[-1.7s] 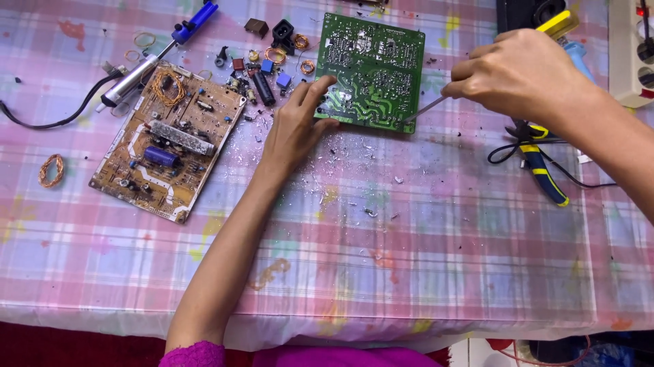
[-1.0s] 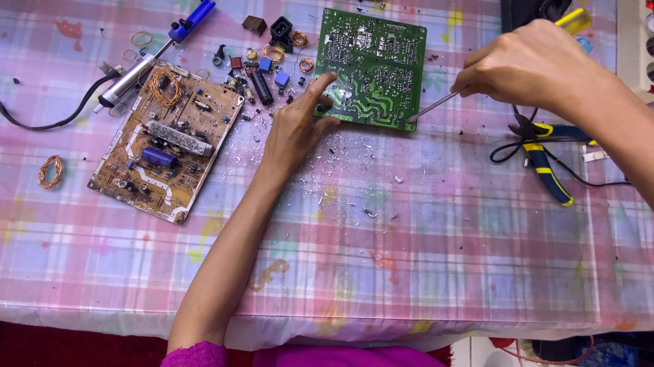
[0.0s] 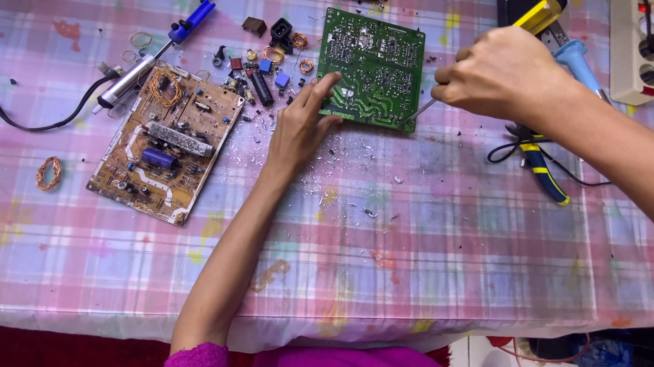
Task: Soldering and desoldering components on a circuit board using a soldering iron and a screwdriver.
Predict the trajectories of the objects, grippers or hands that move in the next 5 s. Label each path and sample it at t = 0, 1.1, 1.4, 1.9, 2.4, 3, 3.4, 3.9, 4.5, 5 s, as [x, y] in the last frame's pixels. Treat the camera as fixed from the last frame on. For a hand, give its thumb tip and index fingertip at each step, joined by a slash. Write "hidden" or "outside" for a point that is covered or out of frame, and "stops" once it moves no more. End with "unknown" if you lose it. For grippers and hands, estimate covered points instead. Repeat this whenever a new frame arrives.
green circuit board: [371, 69] [375, 83] stops
yellow-handled screwdriver: [496, 57] [418, 127] [396, 123] [364, 119] [370, 126] [382, 136] [389, 148] [390, 151] [392, 158] [390, 159]
light blue soldering iron: [572, 56] [572, 56] [572, 56] [577, 52] [505, 135] [494, 139] [499, 118] [486, 82] [478, 86] [477, 84]
left hand: [341, 118]/[335, 72] [392, 164]/[406, 164] [385, 154]/[394, 154] [356, 124]/[344, 105] [355, 128]/[341, 107] [370, 139]/[361, 121] [382, 153]/[380, 143] [382, 154]/[383, 145] [389, 159]/[391, 153] [388, 159]/[391, 152]
right hand: [465, 84]/[468, 88] [418, 124]/[420, 96] [432, 108]/[424, 99] [591, 60]/[603, 54] [544, 138]/[535, 137] [533, 136]/[525, 139] [541, 102]/[549, 108] [517, 61]/[523, 67] [508, 64]/[520, 77] [504, 61]/[513, 78]

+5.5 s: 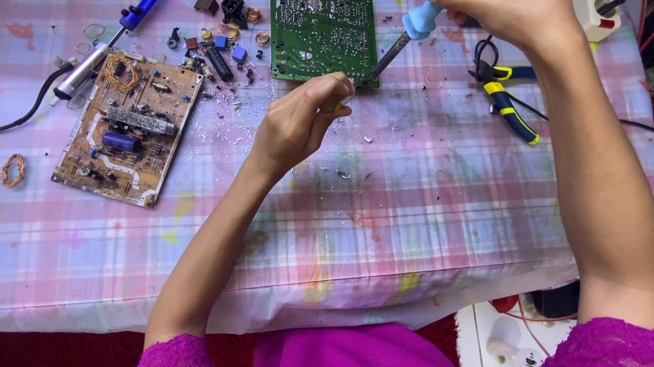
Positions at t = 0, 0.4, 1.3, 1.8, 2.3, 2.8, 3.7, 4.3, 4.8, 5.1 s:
yellow-handled screwdriver: [343, 99] [341, 96] [337, 86] [339, 88] [337, 83] stops
light blue soldering iron: [420, 21] [421, 22] [457, 68] [430, 31] [458, 73] stops
left hand: [344, 104]/[343, 90] [343, 103]/[341, 89] [333, 94]/[327, 78] [334, 95]/[329, 82] [333, 91]/[327, 71] stops
right hand: outside/[456, 12] outside/[449, 13] [494, 52]/[497, 60] [449, 3]/[469, 8] [494, 60]/[493, 69] [489, 60]/[486, 65] [494, 57]/[492, 66] [495, 57]/[493, 68] [494, 59]/[493, 69] [493, 63]/[493, 68]

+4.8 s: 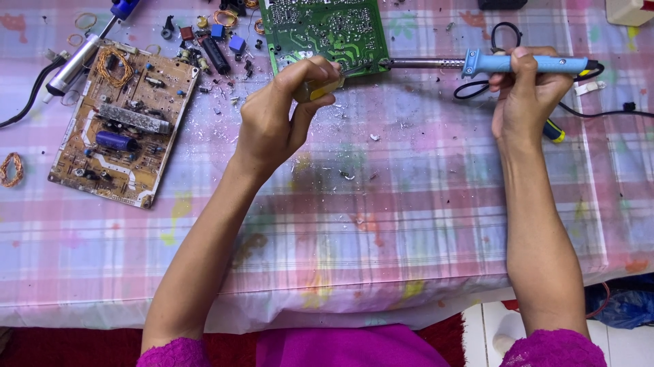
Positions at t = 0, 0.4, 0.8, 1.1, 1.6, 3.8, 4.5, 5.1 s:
yellow-handled screwdriver: [335, 84] [336, 84] [334, 84] [335, 84] [335, 85] [313, 72] [271, 57] [272, 56]
light blue soldering iron: [474, 63] [476, 64] [475, 64] [479, 64] [476, 62] [438, 22] [496, 53] [484, 60]
left hand: [327, 91]/[320, 74] [329, 91]/[322, 73] [326, 90]/[319, 72] [327, 91]/[321, 73] [327, 92]/[321, 75] [307, 76]/[294, 56] [262, 61]/[250, 33] [259, 61]/[244, 31]
right hand: [519, 49]/[517, 61] [517, 54]/[517, 60] [519, 51]/[518, 61] [522, 50]/[517, 61] [521, 50]/[518, 60] outside/[458, 12] [542, 50]/[533, 59] [533, 52]/[526, 60]

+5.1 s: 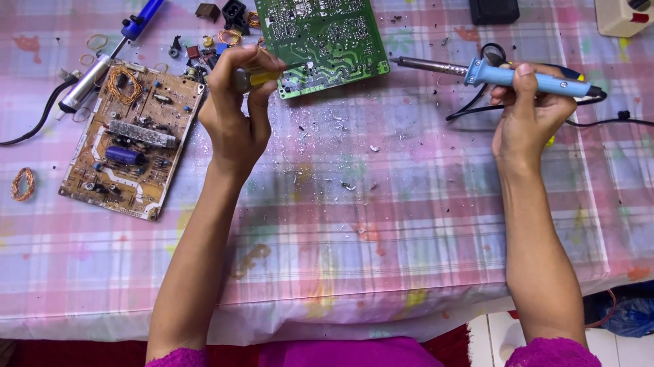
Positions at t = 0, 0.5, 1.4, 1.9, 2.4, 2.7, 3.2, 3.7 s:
yellow-handled screwdriver: [276, 73] [282, 85] [294, 87] stops
left hand: [264, 78]/[251, 52] [269, 93]/[253, 68] [284, 95]/[274, 72] stops

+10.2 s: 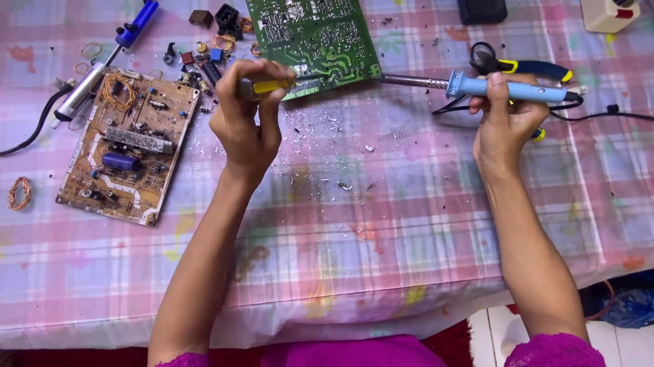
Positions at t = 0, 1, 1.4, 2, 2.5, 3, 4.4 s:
yellow-handled screwdriver: [282, 85] [285, 82] [282, 82] [282, 82] [282, 81] [283, 84] [273, 73]
light blue soldering iron: [459, 85] [461, 77] [463, 79] [462, 78] [462, 77] [463, 60] outside
left hand: [274, 87]/[262, 68] [276, 88]/[264, 66] [273, 86]/[260, 65] [272, 86]/[260, 64] [274, 84]/[261, 65] [275, 87]/[263, 66] [265, 85]/[248, 66]
right hand: [498, 74]/[499, 82] [499, 67]/[495, 72] [503, 67]/[498, 77] [501, 66]/[497, 77] [501, 66]/[497, 77] [500, 37]/[521, 44] outside

